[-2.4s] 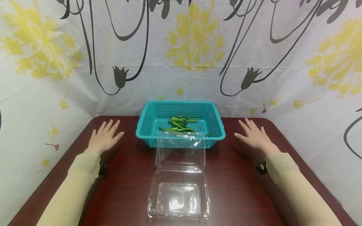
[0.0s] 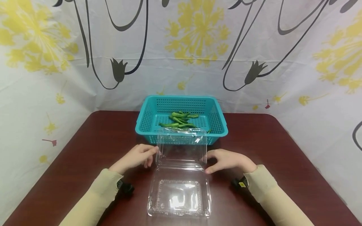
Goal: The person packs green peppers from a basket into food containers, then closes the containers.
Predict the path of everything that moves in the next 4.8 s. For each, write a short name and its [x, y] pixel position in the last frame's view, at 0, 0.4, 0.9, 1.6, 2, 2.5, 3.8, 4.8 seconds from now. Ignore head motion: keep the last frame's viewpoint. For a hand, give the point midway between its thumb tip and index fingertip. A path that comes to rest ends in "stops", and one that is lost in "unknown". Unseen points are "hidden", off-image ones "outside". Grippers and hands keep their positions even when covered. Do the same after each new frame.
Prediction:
clear plastic clamshell container: [180, 173] [180, 173] [180, 173] [177, 169] [177, 167] [172, 163] [158, 157] [158, 158]
left hand: [162, 152] [166, 163] [166, 169] [164, 165] [163, 163] [159, 161] [147, 156] [146, 157]
right hand: [207, 168] [205, 170] [205, 172] [203, 170] [202, 167] [197, 164] [182, 155] [196, 119]

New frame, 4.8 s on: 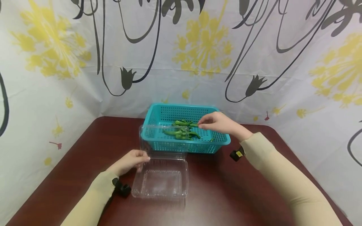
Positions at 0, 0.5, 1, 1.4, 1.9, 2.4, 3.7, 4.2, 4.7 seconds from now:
right hand: [201, 127] [193, 118] [189, 120] [186, 120] [183, 126] [185, 126] [188, 128] stops

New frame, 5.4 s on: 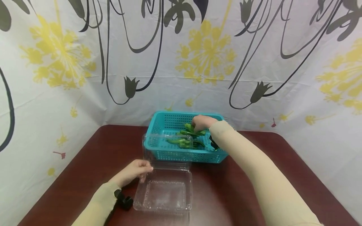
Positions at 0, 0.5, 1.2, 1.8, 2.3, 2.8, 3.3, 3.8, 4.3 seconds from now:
pair of green peppers: [191, 128] [197, 126] [206, 128] [207, 132] [202, 139] [192, 146] [177, 161] [166, 178] [164, 183]
right hand: [198, 130] [204, 128] [211, 132] [214, 137] [210, 142] [201, 150] [187, 162] [175, 180] [173, 184]

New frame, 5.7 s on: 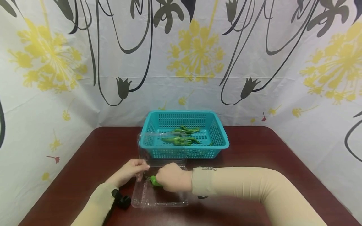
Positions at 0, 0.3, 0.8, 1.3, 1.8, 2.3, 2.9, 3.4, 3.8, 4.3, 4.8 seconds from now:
right hand: [167, 182] [166, 182] [168, 182] [186, 165] [203, 127] [195, 120] [195, 124] [194, 127] [194, 129] [195, 133] [196, 136]

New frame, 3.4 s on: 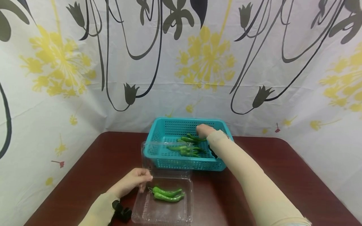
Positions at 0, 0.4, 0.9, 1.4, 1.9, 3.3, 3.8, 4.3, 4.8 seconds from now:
slender green pepper: [192, 140] [192, 140] [192, 140] [195, 142] [196, 143] [206, 136] [208, 132] [208, 135] [208, 138]
right hand: [202, 136] [201, 137] [203, 142] [204, 145] [207, 143] [211, 135] [215, 133] [211, 135] [211, 138]

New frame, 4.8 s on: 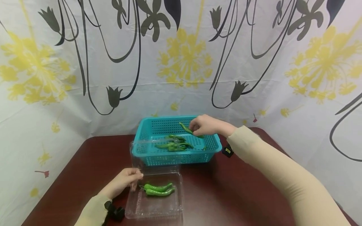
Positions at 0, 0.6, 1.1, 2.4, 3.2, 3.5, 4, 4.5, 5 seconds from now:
slender green pepper: [191, 132] [179, 139] [169, 149] [152, 188] [154, 197] [155, 200] [155, 201] [154, 200] [154, 198]
right hand: [194, 132] [185, 141] [175, 151] [163, 190] [167, 197] [169, 199] [169, 200] [168, 197] [166, 197]

